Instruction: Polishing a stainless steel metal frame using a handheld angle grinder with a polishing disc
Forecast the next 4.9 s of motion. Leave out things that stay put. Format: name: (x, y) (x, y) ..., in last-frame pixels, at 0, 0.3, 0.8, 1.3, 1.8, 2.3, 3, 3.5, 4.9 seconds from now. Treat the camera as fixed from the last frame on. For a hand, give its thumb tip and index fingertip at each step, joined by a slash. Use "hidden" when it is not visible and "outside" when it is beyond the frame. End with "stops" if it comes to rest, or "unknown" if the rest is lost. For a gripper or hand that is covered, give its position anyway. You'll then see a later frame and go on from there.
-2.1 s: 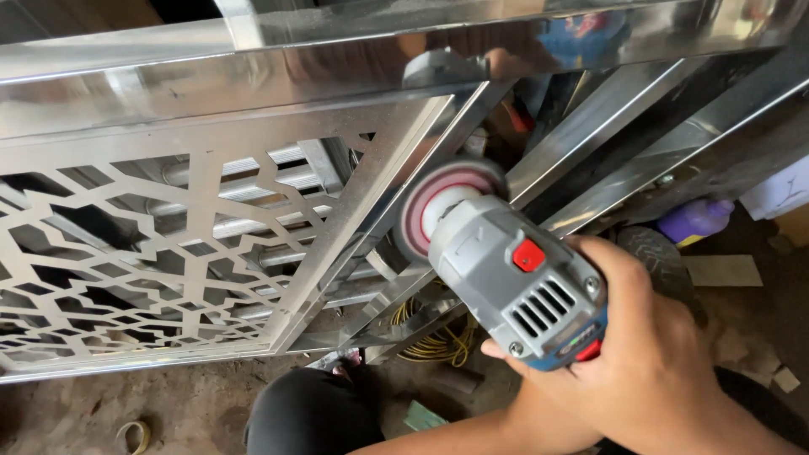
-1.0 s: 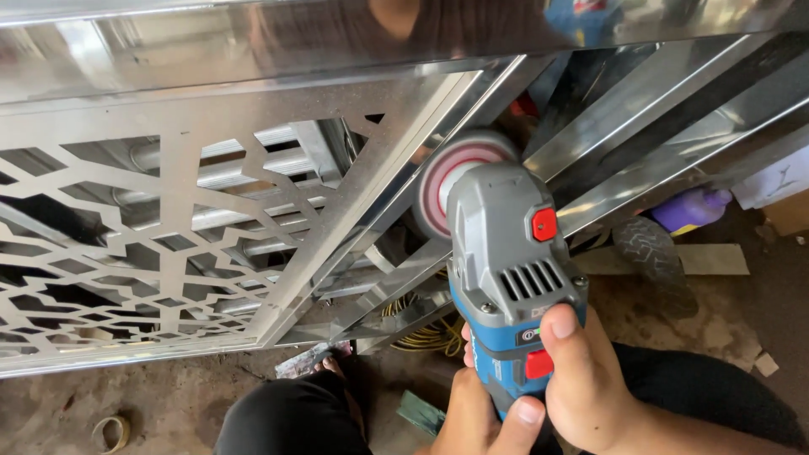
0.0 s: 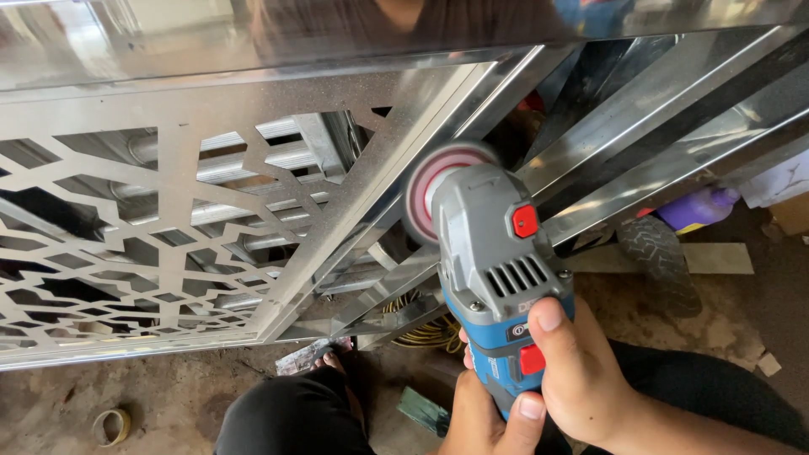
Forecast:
blue and gray angle grinder: (503, 278) (512, 273) (524, 271) (546, 266) (524, 275) (565, 260) (534, 266) (556, 262) (565, 261)
left hand: (531, 402)/(512, 359) (533, 394)/(511, 362) (544, 397)/(519, 365) (563, 392)/(539, 355) (551, 405)/(533, 356) (585, 392)/(578, 363) (557, 393)/(526, 356) (585, 389)/(571, 344) (590, 388)/(588, 352)
right hand: (550, 308)/(478, 332) (555, 303)/(480, 324) (572, 298)/(488, 323) (605, 288)/(507, 316) (574, 303)/(497, 330) (638, 281)/(512, 323) (587, 291)/(498, 320) (628, 281)/(516, 323) (629, 280)/(521, 319)

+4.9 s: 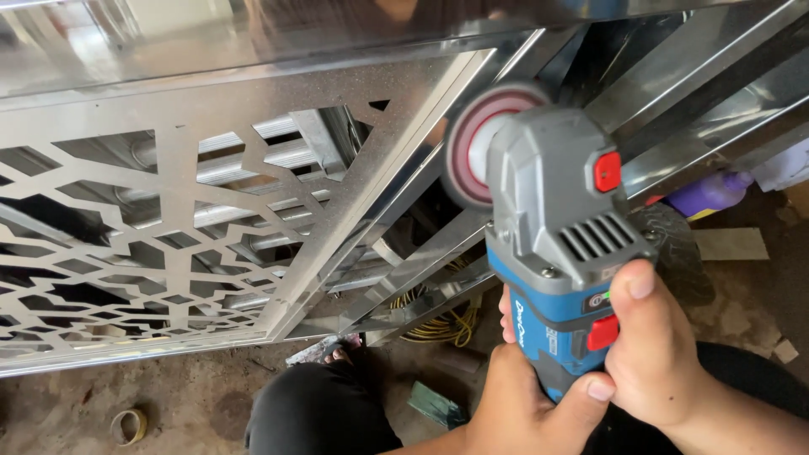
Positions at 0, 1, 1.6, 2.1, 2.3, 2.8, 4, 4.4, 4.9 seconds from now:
blue and gray angle grinder: (566, 250) (571, 237) (600, 227) (595, 229) (608, 222) (595, 229) (607, 222) (580, 236) (579, 235)
left hand: (595, 379)/(593, 342) (603, 370)/(585, 323) (632, 366)/(631, 323) (627, 366)/(625, 327) (637, 360)/(635, 320) (628, 366)/(621, 322) (637, 359)/(634, 321) (619, 368)/(611, 325) (621, 368)/(600, 337)
right hand: (632, 268)/(523, 311) (647, 253)/(519, 292) (703, 247)/(539, 270) (685, 239)/(536, 273) (719, 233)/(546, 273) (688, 242)/(538, 272) (708, 239)/(547, 268) (653, 247)/(530, 284) (665, 244)/(534, 281)

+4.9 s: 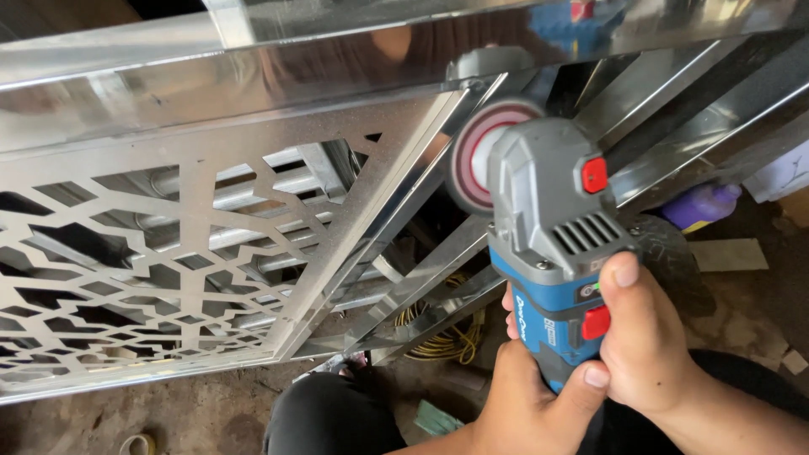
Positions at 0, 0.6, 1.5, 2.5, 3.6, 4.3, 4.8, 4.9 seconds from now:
blue and gray angle grinder: (557, 246) (523, 269) (490, 285) (487, 283) (474, 291) (471, 295) (500, 276) (488, 284)
left hand: (601, 370)/(586, 343) (562, 384)/(558, 340) (540, 392)/(529, 352) (537, 387)/(536, 342) (517, 380)/(527, 334) (514, 373)/(526, 331) (532, 363)/(548, 334) (525, 369)/(542, 336)
right hand: (626, 251)/(519, 290) (570, 279)/(498, 315) (527, 296)/(481, 335) (525, 295)/(477, 335) (500, 301)/(473, 342) (497, 307)/(471, 335) (536, 289)/(477, 307) (523, 299)/(471, 321)

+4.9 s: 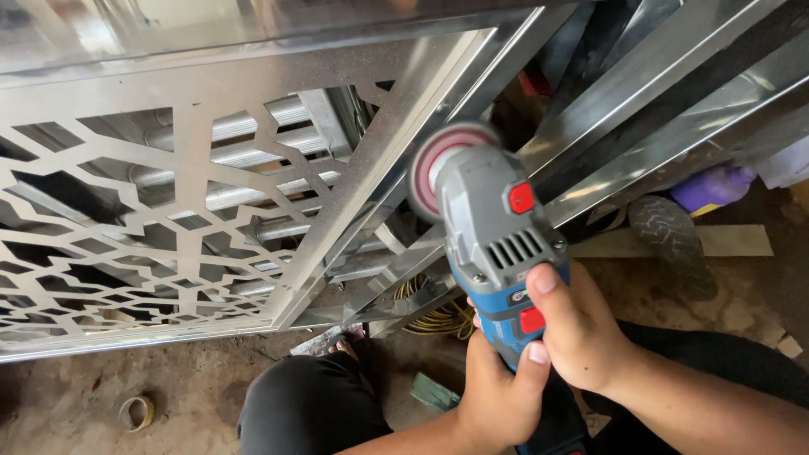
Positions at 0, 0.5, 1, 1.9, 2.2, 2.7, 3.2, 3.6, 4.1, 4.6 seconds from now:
blue and gray angle grinder: (503, 257) (483, 265) (544, 226) (544, 224) (578, 202) (575, 207) (556, 220) (578, 203) (578, 203) (541, 228)
left hand: (540, 345)/(555, 312) (520, 348)/(535, 315) (561, 325)/(570, 304) (563, 323)/(567, 318) (591, 315)/(595, 292) (591, 316)/(599, 289) (573, 319)/(584, 305) (592, 315)/(603, 288) (594, 313)/(603, 290) (574, 329)/(586, 308)
right hand: (544, 271)/(483, 294) (509, 278)/(476, 311) (603, 230)/(498, 268) (598, 231)/(500, 269) (651, 214)/(517, 256) (655, 217)/(526, 253) (612, 224)/(508, 260) (649, 217)/(526, 255) (648, 210)/(521, 251) (596, 240)/(512, 275)

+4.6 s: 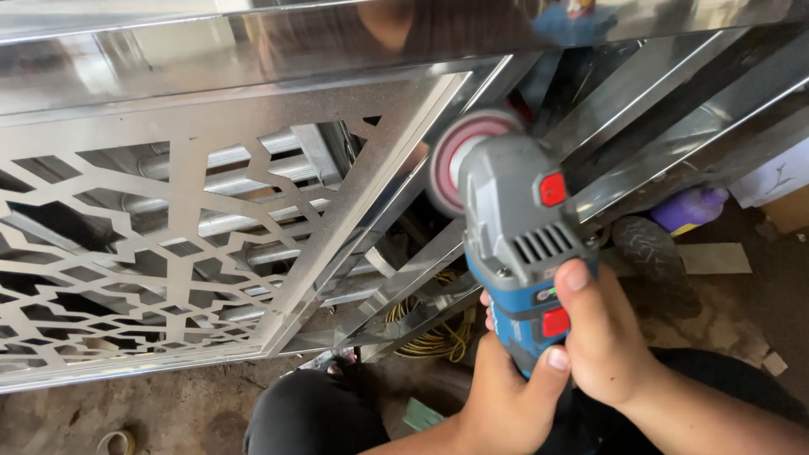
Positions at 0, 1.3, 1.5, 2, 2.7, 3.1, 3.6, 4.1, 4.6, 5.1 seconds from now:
blue and gray angle grinder: (526, 250) (588, 308) (574, 283) (557, 271) (489, 280) (477, 264) (500, 251) (554, 236) (544, 252) (515, 305)
left hand: (560, 348)/(572, 327) (589, 423)/(577, 355) (586, 421)/(585, 370) (578, 391)/(578, 340) (563, 362)/(550, 342) (556, 352)/(545, 334) (553, 340)/(544, 323) (567, 346)/(552, 325) (567, 346)/(539, 305) (585, 400)/(571, 352)
right hand: (576, 262)/(500, 296) (651, 339)/(556, 297) (639, 332)/(516, 312) (556, 326)/(507, 298) (490, 338)/(490, 264) (476, 318)/(480, 243) (491, 306)/(497, 243) (521, 293)/(504, 279) (524, 308)/(527, 253) (550, 355)/(490, 344)

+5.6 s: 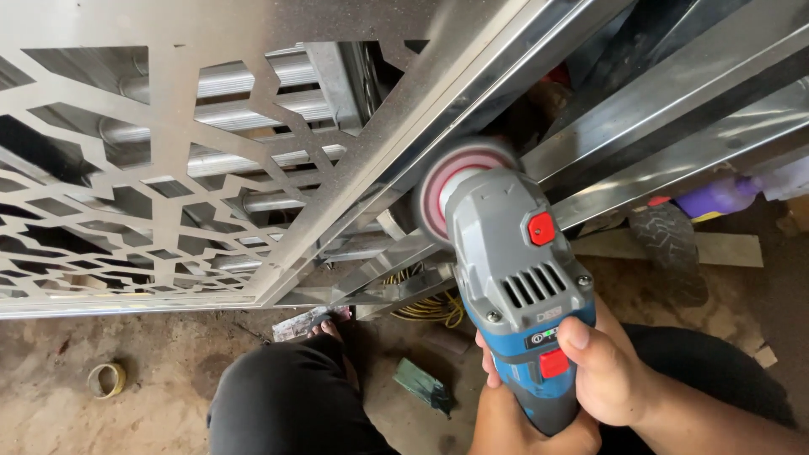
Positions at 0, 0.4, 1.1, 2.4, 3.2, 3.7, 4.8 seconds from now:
blue and gray angle grinder: (521, 284) (511, 274) (523, 266) (545, 261) (536, 259) (522, 264) (590, 251)
left hand: (583, 404)/(558, 359) (584, 396)/(567, 352) (591, 392)/(572, 339) (610, 385)/(599, 319) (603, 381)/(597, 320) (604, 381)/(587, 325) (636, 378)/(621, 318)
right hand: (565, 326)/(493, 330) (557, 316)/(489, 328) (570, 309)/(495, 323) (599, 313)/(506, 307) (599, 302)/(502, 306) (582, 304)/(494, 314) (657, 315)/(534, 270)

